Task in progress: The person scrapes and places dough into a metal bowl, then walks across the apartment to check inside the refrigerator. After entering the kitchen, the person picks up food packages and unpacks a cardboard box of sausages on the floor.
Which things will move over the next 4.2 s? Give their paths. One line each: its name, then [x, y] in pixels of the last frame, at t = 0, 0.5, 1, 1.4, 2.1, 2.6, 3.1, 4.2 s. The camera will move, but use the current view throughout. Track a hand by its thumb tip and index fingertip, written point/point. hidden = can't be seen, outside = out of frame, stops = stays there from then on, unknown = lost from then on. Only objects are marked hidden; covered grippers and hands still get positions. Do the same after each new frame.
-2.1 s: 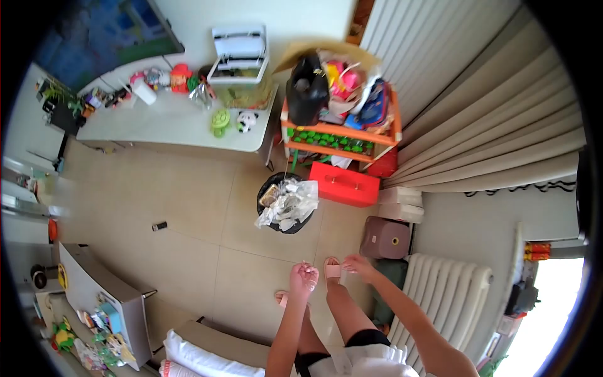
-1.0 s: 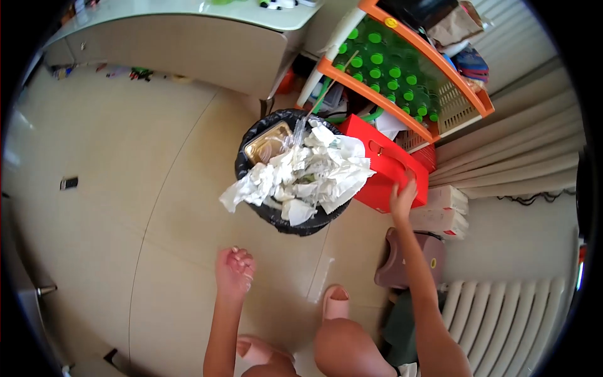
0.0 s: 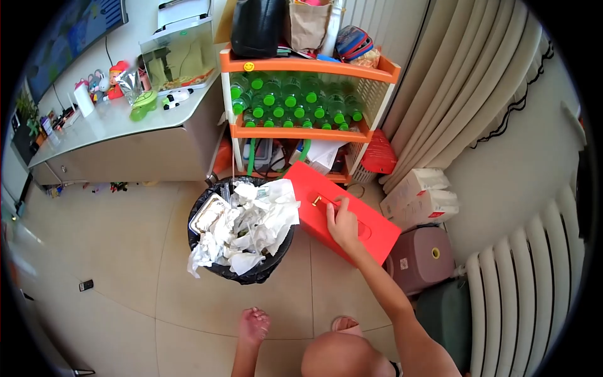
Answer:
red gift box with strap handle: [341, 213] [346, 218] [351, 222] [344, 223] [344, 223] [344, 223] [344, 223] [349, 215]
green hose: [305, 151] [305, 151] [305, 151] [291, 171] [289, 138] [315, 148] stops
white and blue carton: [322, 156] [322, 156] [322, 156] [322, 156] [310, 159] stops
white rounded sheet: hidden hidden hidden hidden [321, 161] [337, 160] [327, 161] [331, 158]
left hand: [252, 308]/[254, 311] [268, 311]/[269, 313] [271, 309]/[271, 310] [276, 306]/[277, 308] [277, 305]/[278, 307] [284, 309]/[285, 312] [285, 312]/[287, 314] [286, 305]/[287, 306]
right hand: [332, 204]/[340, 200] [350, 207]/[355, 199] [358, 206]/[361, 200] [291, 161]/[292, 152] [332, 157]/[330, 150] [357, 157]/[366, 160] [341, 159]/[332, 168] [363, 224]/[373, 213]

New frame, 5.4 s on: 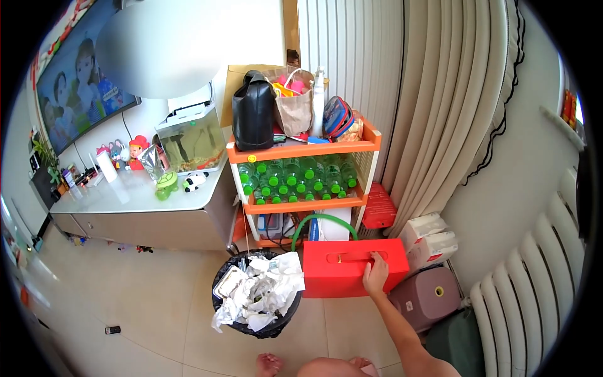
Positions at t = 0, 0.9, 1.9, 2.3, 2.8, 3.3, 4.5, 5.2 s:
left hand: [268, 356]/[272, 357] [210, 357]/[212, 360] outside outside outside outside [274, 272]/[276, 276] [265, 268]/[266, 272]
right hand: [370, 264]/[375, 254] [249, 305]/[244, 295] [243, 371]/[237, 364] [254, 372]/[250, 366] [259, 374]/[255, 371] [277, 354]/[275, 341] [323, 229]/[321, 224] [264, 152]/[265, 140]

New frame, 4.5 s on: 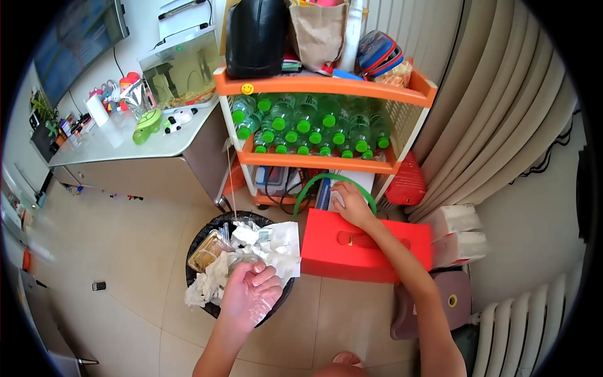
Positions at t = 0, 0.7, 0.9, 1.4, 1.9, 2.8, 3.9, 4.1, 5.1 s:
red gift box with strap handle: [364, 247] [364, 247] [364, 247] [364, 247] [364, 247] [363, 247] [354, 280] [356, 273] [344, 264]
blue pouch with red trim: [379, 54] [379, 54] [379, 54] [384, 33] [375, 55] stops
left hand: [255, 265]/[255, 273] [242, 257]/[241, 266] [235, 256]/[233, 263] [240, 255]/[240, 264] [262, 258]/[262, 266] [264, 253]/[263, 261] [298, 307]/[294, 318] [298, 309]/[295, 318] [205, 267]/[205, 279]
right hand: [337, 198]/[335, 191] [262, 78]/[267, 63] [346, 63]/[352, 59] [394, 21]/[404, 17] [389, 120]/[392, 103] [368, 210]/[373, 214] [373, 250]/[378, 257] [373, 244]/[378, 249] outside/[321, 365]

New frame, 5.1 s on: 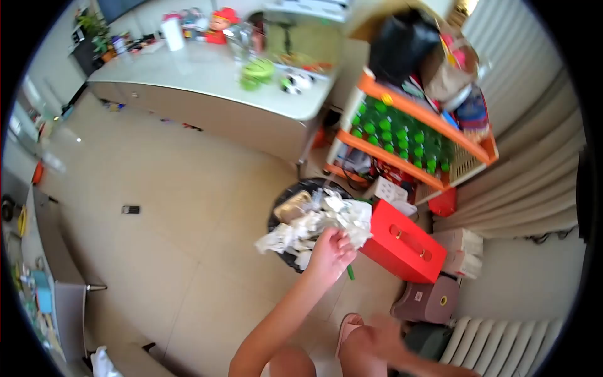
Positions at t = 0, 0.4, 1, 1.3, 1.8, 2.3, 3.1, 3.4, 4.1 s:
left hand: [340, 232]/[340, 241] outside unknown
right hand: [371, 329]/[377, 312] outside/[311, 376] [92, 354]/[91, 341] [53, 271]/[59, 258] [24, 266]/[28, 258] unknown

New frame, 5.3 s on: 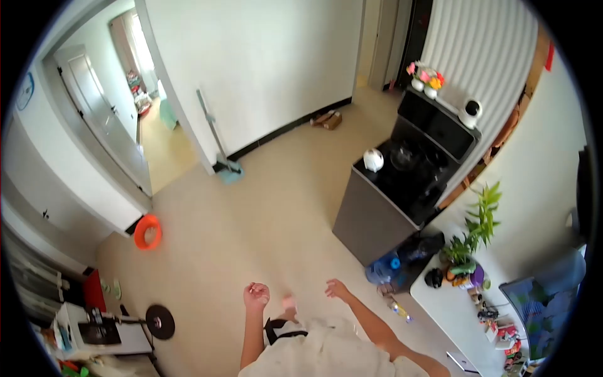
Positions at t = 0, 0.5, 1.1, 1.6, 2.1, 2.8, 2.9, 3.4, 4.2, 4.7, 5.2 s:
white door with black handle: hidden hidden hidden hidden [516, 169] [516, 169] [516, 169] [513, 193] [495, 134] [499, 118] [510, 103]
left hand: [252, 286]/[251, 288] [282, 162]/[281, 161] [314, 97]/[314, 97] [380, 87]/[379, 86] [417, 94]/[417, 92] [463, 115]/[463, 114] [470, 117]/[470, 116] [493, 134]/[493, 133] [514, 158]/[514, 157] [516, 174]/[516, 173] [505, 159]/[506, 159]
right hand: [330, 287]/[326, 283] [330, 217]/[328, 219] [335, 121]/[334, 122] [385, 130]/[383, 132] [417, 109]/[415, 111] [470, 140]/[471, 144] [478, 143]/[478, 147] [485, 175]/[488, 179] [487, 170]/[485, 172] [488, 161]/[485, 162] [499, 129]/[499, 124]

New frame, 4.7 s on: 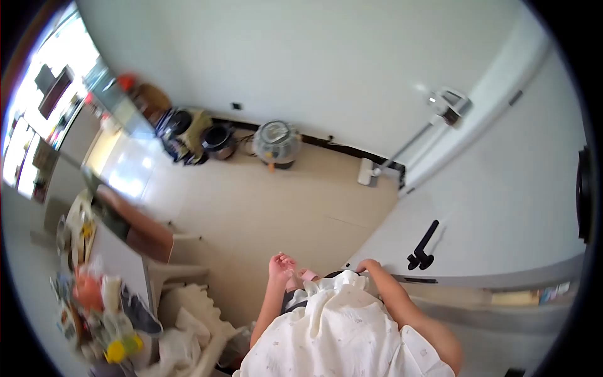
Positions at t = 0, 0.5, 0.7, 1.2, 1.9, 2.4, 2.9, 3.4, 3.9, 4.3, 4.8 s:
white door with black handle: [481, 198] [521, 244] [527, 241] [533, 233] [546, 295] stops
upper refrigerator door: [490, 306] [490, 306] [490, 306] [490, 306] [490, 306] hidden outside outside outside stops
left hand: [279, 255]/[279, 255] [352, 244]/[352, 243] [364, 253]/[364, 253] [376, 260]/[376, 260] [422, 330]/[421, 328] [438, 328]/[439, 328] [421, 330]/[423, 329] [413, 322]/[418, 319] [420, 327]/[422, 327] stops
right hand: [356, 273]/[359, 270] [431, 265]/[448, 258] [446, 276]/[467, 270] [464, 283]/[485, 277] outside outside [392, 316]/[371, 327] [327, 299]/[304, 292] [342, 308]/[322, 301] [361, 319]/[341, 320] [371, 315]/[348, 315]

